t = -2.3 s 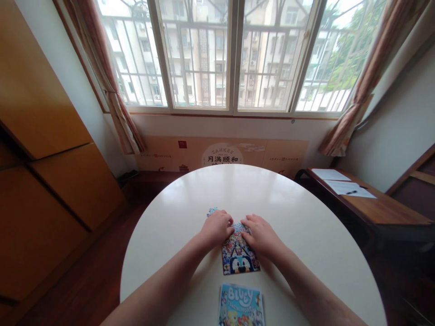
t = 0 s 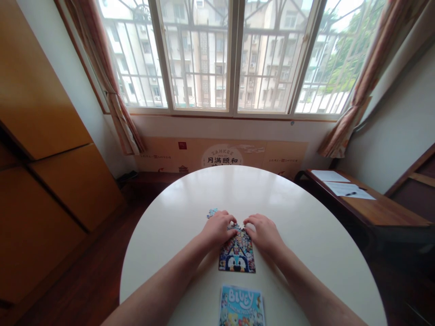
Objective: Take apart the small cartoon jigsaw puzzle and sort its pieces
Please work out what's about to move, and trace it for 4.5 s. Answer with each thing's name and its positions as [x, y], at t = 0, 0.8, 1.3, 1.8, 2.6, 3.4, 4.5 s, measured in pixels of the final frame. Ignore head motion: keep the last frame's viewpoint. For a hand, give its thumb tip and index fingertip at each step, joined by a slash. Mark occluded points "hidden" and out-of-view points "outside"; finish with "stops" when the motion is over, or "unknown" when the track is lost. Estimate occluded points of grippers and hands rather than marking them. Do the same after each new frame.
small jigsaw piece: hidden hidden hidden [237, 226] [211, 211] hidden hidden
small jigsaw piece: hidden [242, 228] [243, 228] [242, 226] [243, 219] [241, 221] [213, 208]
left hand: [236, 232]/[237, 225] [239, 230]/[240, 229] [238, 227]/[240, 228] [240, 227]/[242, 228] [210, 210]/[210, 215] [239, 225]/[243, 216] [212, 209]/[213, 208]
right hand: [247, 227]/[244, 225] [248, 228]/[243, 225] [247, 227]/[246, 228] [247, 224]/[244, 227] [248, 220]/[243, 219] [245, 221]/[242, 212] [248, 222]/[243, 221]

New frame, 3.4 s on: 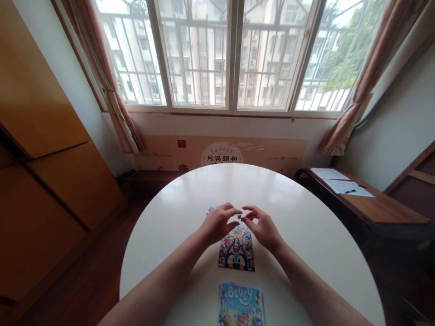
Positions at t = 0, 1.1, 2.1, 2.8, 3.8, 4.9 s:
small jigsaw piece: [240, 218] [213, 206] hidden hidden hidden hidden
small jigsaw piece: hidden hidden [236, 225] [237, 224] [208, 207] hidden
left hand: [238, 223]/[243, 214] [211, 207]/[213, 206] [235, 226]/[235, 225] [233, 224]/[236, 225] [208, 206]/[209, 206] [223, 225]/[224, 226]
right hand: [244, 218]/[242, 210] [247, 219]/[242, 218] [244, 234]/[242, 232] [246, 235]/[241, 234] [246, 235]/[242, 235] [251, 230]/[249, 228]

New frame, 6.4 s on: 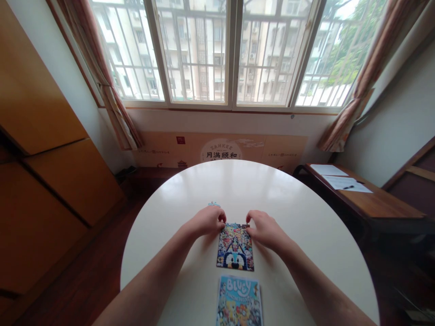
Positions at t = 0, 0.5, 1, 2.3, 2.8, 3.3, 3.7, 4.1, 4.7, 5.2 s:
small jigsaw piece: hidden hidden hidden [245, 224] [245, 221] [241, 218] [241, 215] [216, 195] [202, 205] [206, 207]
left hand: [222, 226]/[225, 226] [222, 230]/[224, 229] [223, 230]/[224, 228] [232, 224]/[238, 224] [232, 224]/[241, 224] [237, 220]/[239, 216] [239, 219]/[240, 215] [213, 198]/[214, 196] [200, 204]/[201, 205] [202, 206]/[205, 207]
right hand: [249, 228]/[248, 225] [247, 227]/[247, 225] [245, 225]/[246, 227] [249, 221]/[241, 218] [250, 220]/[241, 216] [242, 216]/[240, 210] [242, 215]/[241, 209] [245, 215]/[243, 211] [248, 220]/[243, 219] [248, 220]/[243, 219]

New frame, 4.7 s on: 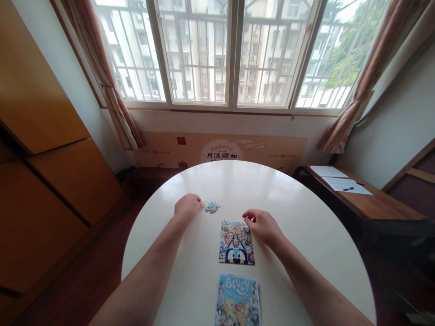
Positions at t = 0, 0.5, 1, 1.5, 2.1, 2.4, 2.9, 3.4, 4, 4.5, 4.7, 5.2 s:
small jigsaw piece: hidden hidden hidden hidden hidden [238, 224] [237, 223] [237, 222] [238, 215] [238, 215] [238, 215] [233, 210]
left hand: [200, 204]/[201, 205] [203, 206]/[205, 207] [230, 219]/[232, 217] [233, 227]/[237, 224] [233, 227]/[236, 224] [232, 228]/[236, 224] [232, 227]/[237, 223] [233, 227]/[236, 223] [235, 216]/[236, 217] [234, 217]/[237, 217] [235, 217]/[237, 218] [229, 212]/[231, 213]
right hand: [247, 220]/[243, 219] [247, 220]/[242, 219] [245, 223]/[242, 222] [245, 225]/[242, 225] [245, 225]/[242, 224] [244, 224]/[240, 223] [241, 223]/[235, 220] [243, 223]/[235, 221] [242, 216]/[238, 214] [242, 215]/[239, 213] [241, 214]/[239, 210] [245, 211]/[243, 206]

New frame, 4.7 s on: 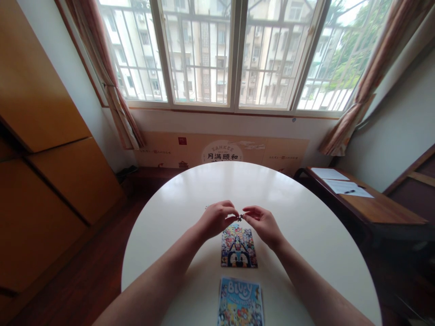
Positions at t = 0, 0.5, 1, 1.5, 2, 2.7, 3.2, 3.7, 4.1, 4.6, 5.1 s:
small jigsaw piece: [241, 216] [236, 212] [211, 202] [206, 206] hidden hidden hidden hidden hidden hidden hidden
left hand: [238, 218]/[239, 219] [232, 213]/[234, 214] [208, 202]/[208, 203] [204, 204]/[205, 206] [235, 225]/[237, 218] [234, 225]/[239, 226] [234, 225]/[237, 225] [233, 223]/[236, 224] [232, 222]/[234, 223] [230, 220]/[234, 221] [236, 216]/[235, 214]
right hand: [244, 216]/[242, 212] [247, 213]/[245, 208] [247, 219]/[241, 217] [247, 220]/[241, 218] [249, 222]/[242, 222] [248, 235]/[241, 236] [246, 237]/[240, 239] [246, 237]/[240, 240] [245, 237]/[240, 239] [246, 236]/[241, 239] [243, 221]/[240, 220]

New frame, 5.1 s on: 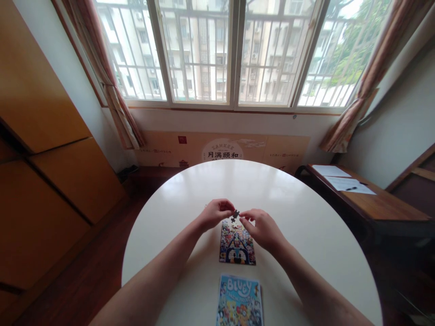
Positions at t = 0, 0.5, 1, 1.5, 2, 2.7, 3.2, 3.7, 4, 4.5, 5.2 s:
small jigsaw piece: [233, 219] [236, 217] [237, 215] [236, 214] [214, 199] [213, 202] hidden hidden hidden hidden hidden
small jigsaw piece: [236, 214] [241, 213] [241, 212] [240, 210] [242, 209] [241, 213] [239, 214] [211, 199] [207, 205] hidden hidden
left hand: [236, 214]/[234, 212] [241, 217]/[238, 214] [240, 217]/[235, 214] [238, 215]/[232, 213] [210, 201]/[210, 201] [212, 202]/[213, 202] [238, 218]/[242, 214] [209, 202]/[210, 199] [206, 205]/[206, 203] [205, 195]/[207, 196] [231, 224]/[235, 222]
right hand: [243, 219]/[239, 218] [244, 213]/[242, 217] [244, 213]/[242, 215] [244, 213]/[241, 213] [246, 211]/[245, 213] [244, 214]/[243, 216] [242, 216]/[240, 219] [242, 222]/[238, 219] [239, 228]/[237, 220] [237, 228]/[236, 224] [240, 224]/[238, 225]

